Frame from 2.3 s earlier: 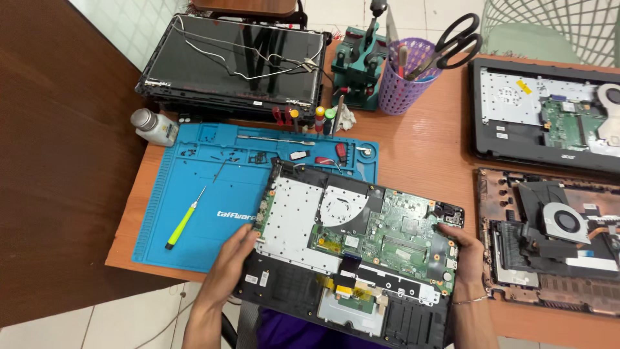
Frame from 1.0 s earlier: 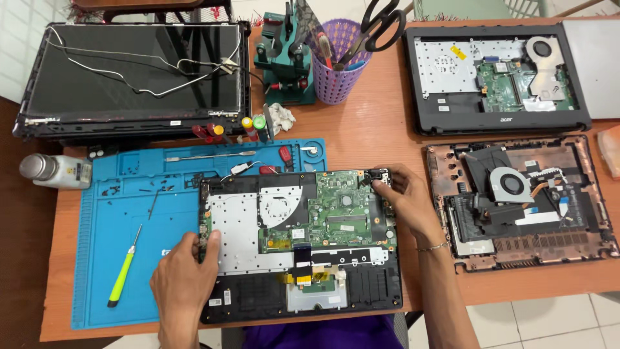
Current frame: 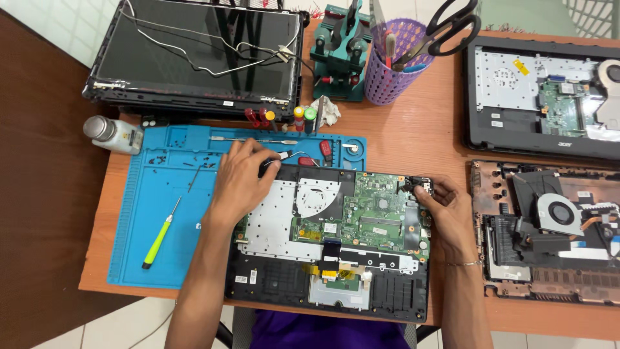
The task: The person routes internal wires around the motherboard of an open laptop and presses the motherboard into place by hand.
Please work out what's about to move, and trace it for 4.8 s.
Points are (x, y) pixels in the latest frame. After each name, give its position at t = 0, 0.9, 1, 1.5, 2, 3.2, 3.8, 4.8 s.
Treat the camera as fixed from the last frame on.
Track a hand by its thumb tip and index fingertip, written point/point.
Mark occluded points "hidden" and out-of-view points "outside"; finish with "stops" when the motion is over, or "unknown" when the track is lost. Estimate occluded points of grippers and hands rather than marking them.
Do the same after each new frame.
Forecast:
thin white and black antenna wires: (298, 154) (305, 156) (305, 155) (309, 157) (303, 168) (297, 168) (279, 172) (279, 177)
left hand: (277, 165)/(276, 158) (264, 168)/(275, 163) (265, 167)/(273, 162) (278, 163)/(271, 161) (274, 168)/(275, 165) (250, 170)/(269, 163) (248, 165)/(264, 158) (256, 179)/(274, 170)
right hand: (417, 191)/(421, 180) (419, 184)/(423, 175) (420, 185)/(425, 177) (420, 184)/(425, 176) (420, 185)/(424, 175) (294, 176)/(292, 156) (295, 190)/(288, 176) (293, 203)/(284, 184)

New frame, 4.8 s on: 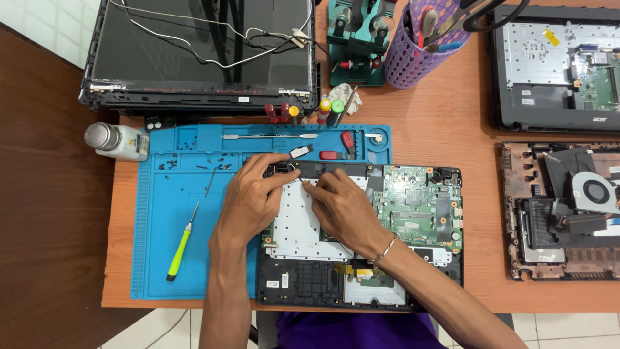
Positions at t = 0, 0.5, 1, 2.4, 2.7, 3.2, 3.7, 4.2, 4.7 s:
thin white and black antenna wires: (301, 179) (307, 178) (314, 174) (329, 177) (331, 181) (328, 191) (328, 195) stops
left hand: (278, 184)/(297, 173) (276, 185)/(299, 175) (281, 191)/(305, 183) (300, 187)/(318, 173) (303, 188)/(321, 174) (301, 187)/(320, 173) (300, 191)/(324, 177) (302, 195)/(327, 185) (302, 199)/(327, 193)
right hand: (317, 205)/(306, 186) (328, 185)/(319, 174) (329, 167)/(327, 160) (340, 190)/(338, 183) (340, 196)/(336, 189) (333, 211)/(326, 200) (330, 227)/(326, 214) (336, 235)/(329, 222) (332, 238)/(326, 221)

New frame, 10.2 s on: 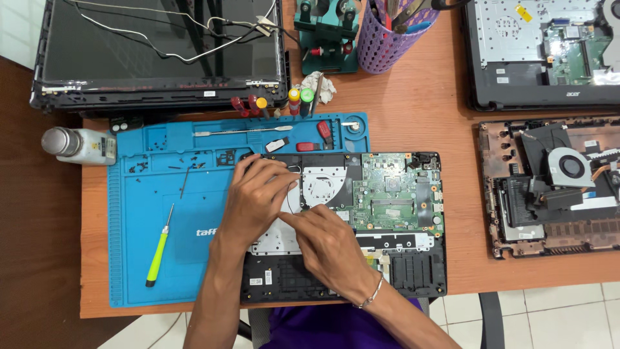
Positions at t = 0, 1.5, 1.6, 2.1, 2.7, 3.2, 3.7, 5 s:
left hand: (293, 185)/(295, 178) (283, 190)/(296, 186) (281, 192)/(295, 188) (279, 198)/(297, 197) (277, 200)/(295, 199) (279, 202)/(295, 202) stops
right hand: (302, 233)/(284, 214) (311, 245)/(299, 224) (310, 247)/(297, 225) (300, 246)/(290, 234) (311, 245)/(304, 237) (315, 243)/(313, 240) (312, 243)/(313, 241) (305, 248)/(313, 246)

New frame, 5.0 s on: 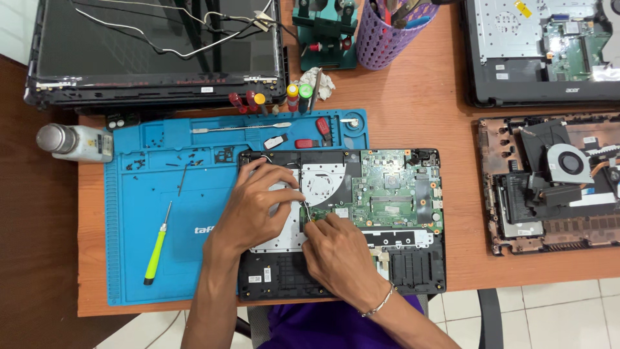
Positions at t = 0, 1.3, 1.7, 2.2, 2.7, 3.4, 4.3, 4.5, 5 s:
thin white and black antenna wires: (302, 196) (305, 196) (303, 198) (303, 197) (293, 180) stops
left hand: (285, 200)/(301, 201) (293, 216)/(309, 202) (296, 221)/(311, 210) (300, 227)/(307, 214) (294, 226)/(300, 211) (251, 225)/(238, 202) (249, 228)/(239, 201) (251, 226)/(241, 202) (280, 209)/(282, 198)
right hand: (308, 244)/(316, 242) (360, 253)/(352, 242) (428, 219)/(424, 212) (450, 207)/(448, 200) (448, 207)/(448, 198) (438, 222)/(449, 190) (439, 213)/(449, 178) (440, 212)/(449, 177) (429, 143)/(431, 134)

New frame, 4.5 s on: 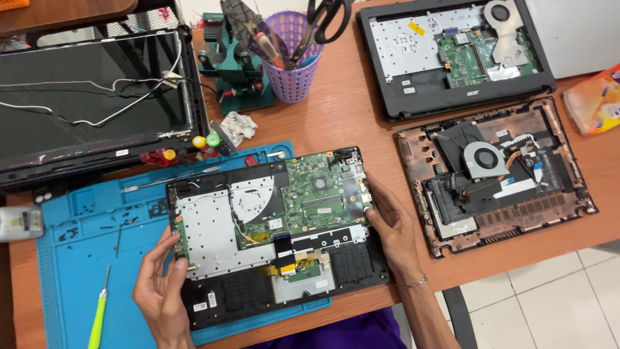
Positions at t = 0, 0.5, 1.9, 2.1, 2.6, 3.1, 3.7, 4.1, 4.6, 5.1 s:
open black laptop with exposed green motherboard: (277, 238) (278, 235) (280, 221) stops
left hand: (187, 260)/(176, 238) (207, 237)/(208, 227) (334, 170)/(329, 148) (339, 171)/(334, 149) (329, 147)/(330, 141) (334, 142)/(335, 134) (332, 148)/(336, 144) (334, 145)/(336, 141) (336, 152)/(340, 146) (329, 165)/(344, 152)
right hand: (366, 211)/(370, 177) (344, 151)/(346, 142) (352, 154)/(350, 146) (351, 158)/(349, 148) (356, 146)/(351, 135) stops

